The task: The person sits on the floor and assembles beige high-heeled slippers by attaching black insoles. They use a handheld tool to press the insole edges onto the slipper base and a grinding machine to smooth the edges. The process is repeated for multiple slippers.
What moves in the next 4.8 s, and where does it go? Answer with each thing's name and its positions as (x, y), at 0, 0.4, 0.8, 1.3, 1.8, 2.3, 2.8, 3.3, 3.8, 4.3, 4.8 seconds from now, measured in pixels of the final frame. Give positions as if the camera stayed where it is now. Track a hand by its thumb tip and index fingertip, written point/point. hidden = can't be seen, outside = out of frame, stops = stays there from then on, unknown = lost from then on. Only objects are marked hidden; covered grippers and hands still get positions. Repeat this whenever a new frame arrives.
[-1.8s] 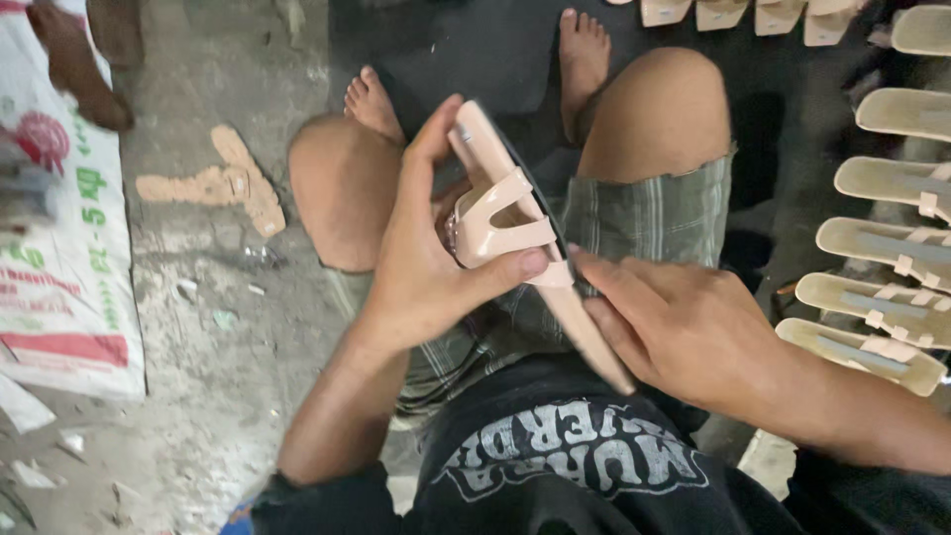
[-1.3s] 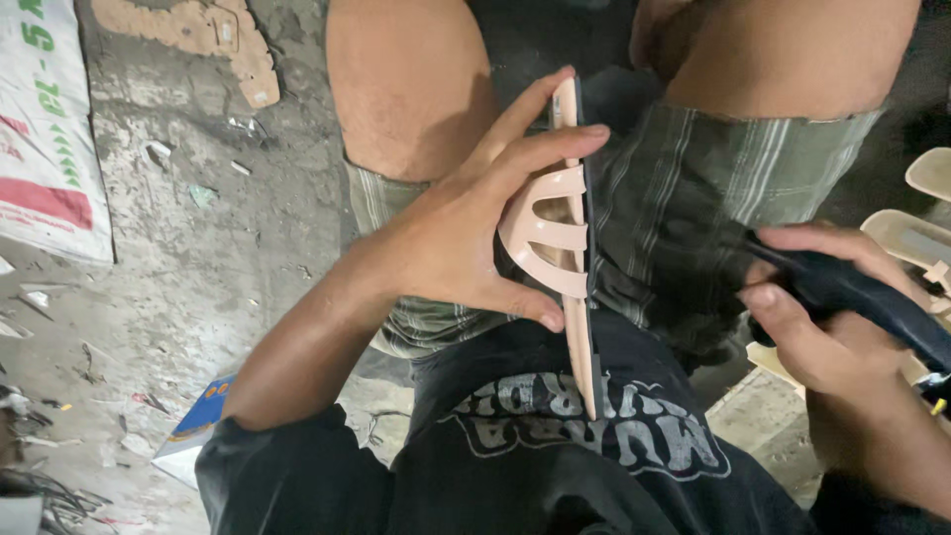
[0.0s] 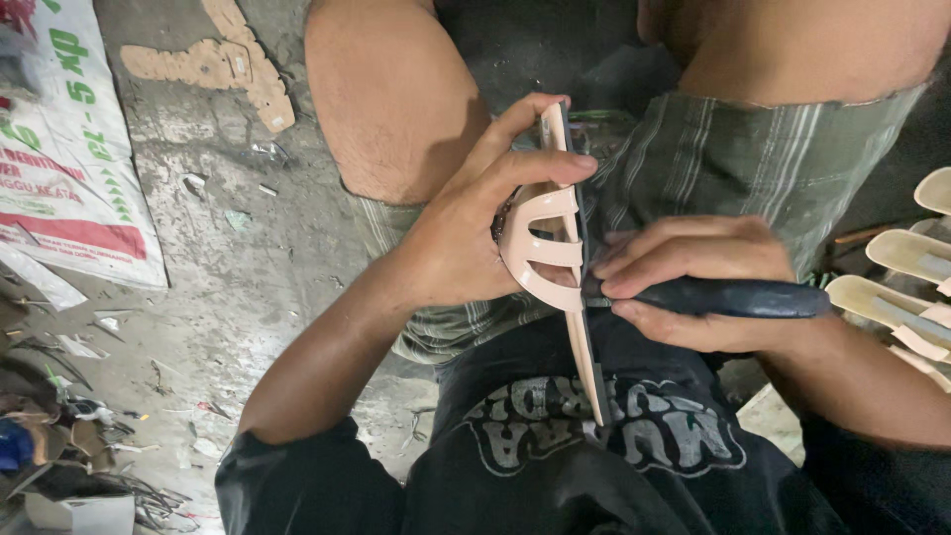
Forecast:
beige slipper with rhinestone buckle: (565, 260) (569, 287) (600, 349) (694, 380) (685, 322) (699, 343) (724, 374) (717, 368) (631, 367) (624, 366) (659, 306)
black-handled hammer: (706, 297) (720, 297) (779, 363) outside (899, 399) outside outside outside (779, 423) (768, 413) (805, 434)
left hand: (573, 285)/(570, 181) (579, 288)/(582, 193) (579, 389)/(581, 143) (710, 388)/(730, 174) (695, 347)/(729, 166) (701, 384)/(751, 217) (737, 394)/(795, 274) (737, 450)/(828, 261) (631, 416)/(677, 361) (639, 425)/(681, 362) (683, 356)/(588, 199)
right hand: (636, 312)/(633, 291) (631, 314)/(633, 288) (675, 361)/(680, 333) (786, 390)/(801, 368) (742, 361)/(755, 339) (779, 407)/(797, 388) (832, 429)/(860, 405) (817, 449)/(834, 428) (693, 426)/(696, 411) (692, 431)/(690, 412) (696, 374)/(733, 350)

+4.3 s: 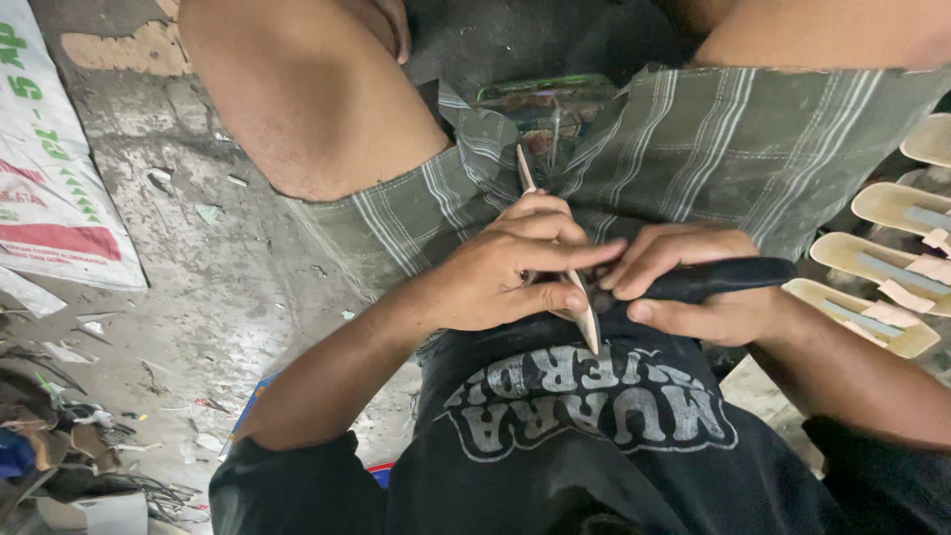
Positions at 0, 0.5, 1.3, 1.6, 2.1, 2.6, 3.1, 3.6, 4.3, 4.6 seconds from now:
beige slipper with rhinestone buckle: (565, 260) (597, 185) (552, 199) (550, 203) (548, 205) (555, 211) (565, 194) (561, 211) (595, 221) (605, 236)
black-handled hammer: (695, 281) (714, 288) (701, 309) (692, 324) (702, 336) (708, 331) (730, 308) (719, 313) (761, 304) (742, 285)
left hand: (582, 314)/(617, 248) (606, 232)/(506, 92) (580, 329)/(575, 164) (580, 345)/(563, 153) (569, 363)/(569, 192) (577, 368)/(587, 241) (571, 348)/(567, 182) (559, 311)/(570, 211) (578, 311)/(614, 202) (579, 306)/(605, 195)
right hand: (633, 313)/(629, 295) (629, 255)/(658, 223) (630, 322)/(631, 304) (625, 335)/(630, 315) (631, 354)/(633, 338) (630, 352)/(633, 334) (648, 340)/(649, 318) (645, 342)/(652, 320) (658, 341)/(655, 318) (656, 317)/(663, 293)

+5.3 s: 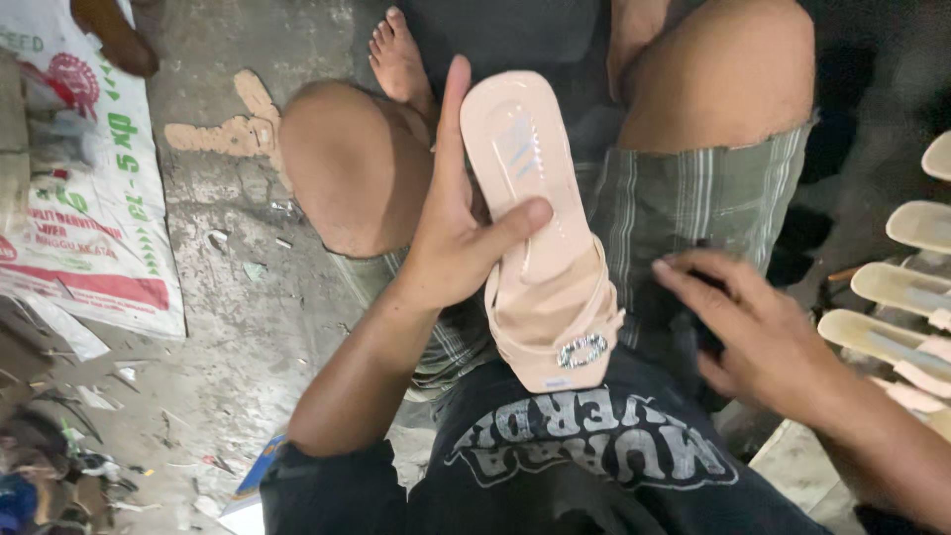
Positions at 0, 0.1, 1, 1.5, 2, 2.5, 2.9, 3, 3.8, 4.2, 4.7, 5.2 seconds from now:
beige slipper with rhinestone buckle: (538, 233) (519, 184) outside outside outside stops
stack of black soles: hidden hidden (831, 69) (831, 69) (831, 69) (817, 73) (823, 86) (821, 83) (835, 34) outside outside outside
left hand: (555, 208)/(461, 73) (528, 151)/(414, 27) outside outside (501, 7)/outside (521, 11)/outside (534, 9)/outside (536, 6)/outside outside outside outside outside
right hand: (686, 339)/(655, 278) (679, 338)/(651, 285) outside outside (780, 86)/(783, 97) (763, 50)/(860, 86) (835, 59)/(852, 72) (847, 37)/(867, 76) outside/(775, 25) outside outside outside

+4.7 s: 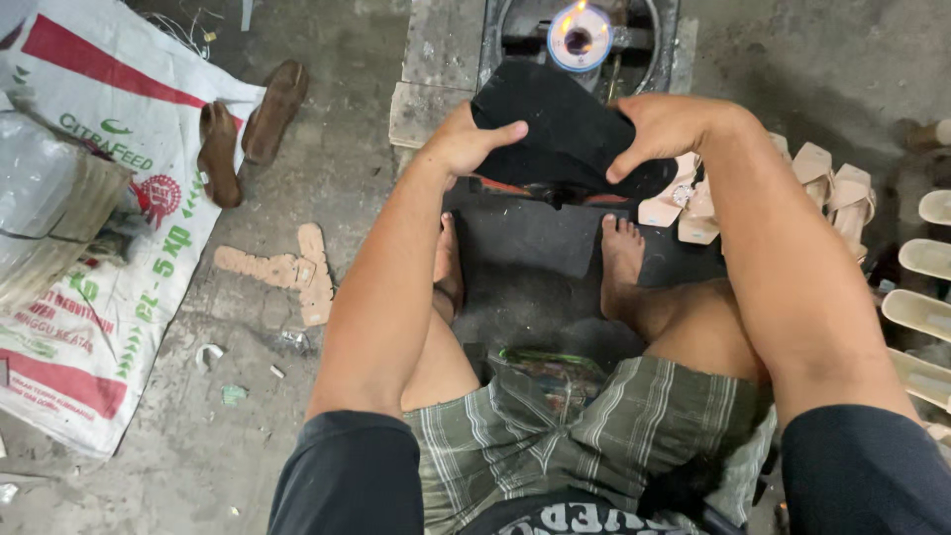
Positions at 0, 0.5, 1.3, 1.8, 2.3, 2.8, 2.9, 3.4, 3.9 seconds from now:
single black sole: hidden (643, 28) (627, 42) (599, 62) (540, 49) (588, 218) (574, 351) (672, 416) hidden
beige strapped slipper with tan underside: outside outside outside outside outside outside outside outside (777, 409)
left hand: (539, 126)/(532, 108) (532, 155)/(477, 106) (563, 94)/(565, 17) (535, 109)/(534, 68) (487, 101)/(475, 58) (595, 366)/(605, 341) (556, 335)/(567, 313) (650, 411)/(651, 348) outside/(768, 419)
right hand: (604, 185)/(589, 138) (644, 62)/(652, 49) (640, 81)/outside (637, 102)/outside (904, 144)/outside outside outside outside (867, 443)/(892, 423)

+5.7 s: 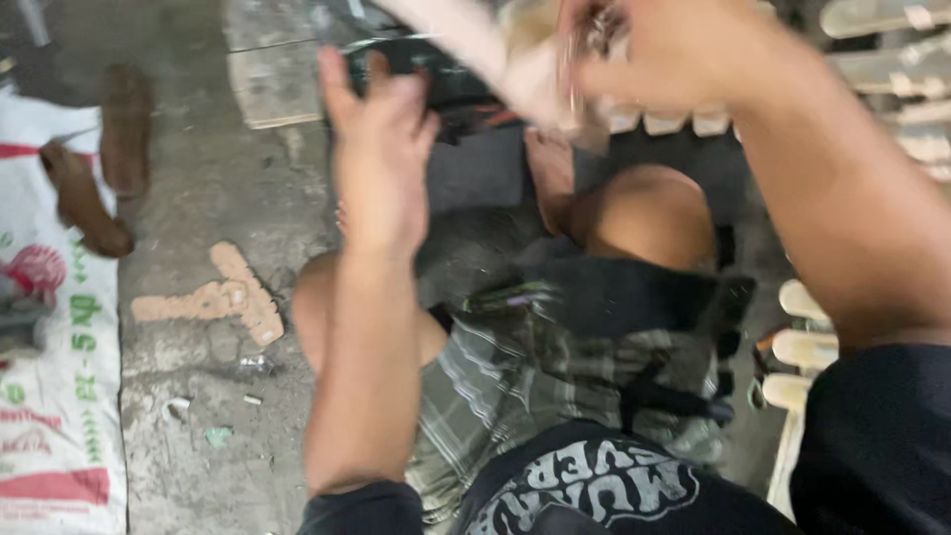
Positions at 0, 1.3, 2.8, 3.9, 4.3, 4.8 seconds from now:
single black sole: (632, 297) (647, 426) (624, 373) (603, 397) (599, 398) (591, 406)
beige strapped slipper with tan underside: hidden (595, 459) (591, 362) (585, 370) (601, 350) (598, 371)
left hand: (430, 90)/(352, 9) (529, 427)/(596, 318) (599, 450)/(577, 385) (583, 369)/(571, 336) (567, 355)/(563, 326) (563, 366)/(537, 356)

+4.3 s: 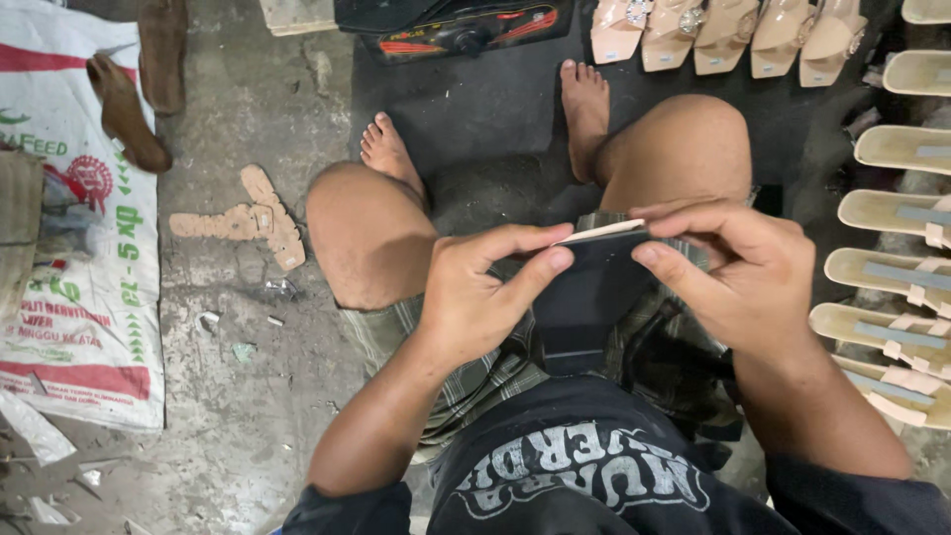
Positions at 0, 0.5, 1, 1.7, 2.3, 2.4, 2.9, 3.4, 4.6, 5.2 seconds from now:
single black sole: (591, 300) (579, 306) (568, 239) (562, 246) (600, 246) (601, 247) (617, 240) (761, 261) (680, 269) (673, 247)
beige strapped slipper with tan underside: (594, 238) (577, 254) (559, 272) (566, 270) (623, 271) (624, 271) (631, 259) (753, 289) (738, 249) (727, 227)
left hand: (565, 259)/(565, 232) (558, 267)/(532, 257) (508, 263)/(484, 220) (612, 288)/(623, 250) (613, 281)/(626, 249) (612, 279)/(622, 249) (613, 264)/(618, 236) (701, 277)/(723, 240) (650, 417)/(632, 360) (607, 393)/(582, 342)
right hand: (644, 249)/(660, 226) (629, 253)/(633, 229) (646, 272)/(648, 239) (641, 287)/(652, 254) (684, 288)/(685, 263) (690, 290)/(686, 266) (730, 270)/(698, 251) (924, 323)/(888, 284) (679, 413)/(667, 347) (631, 358)/(621, 304)

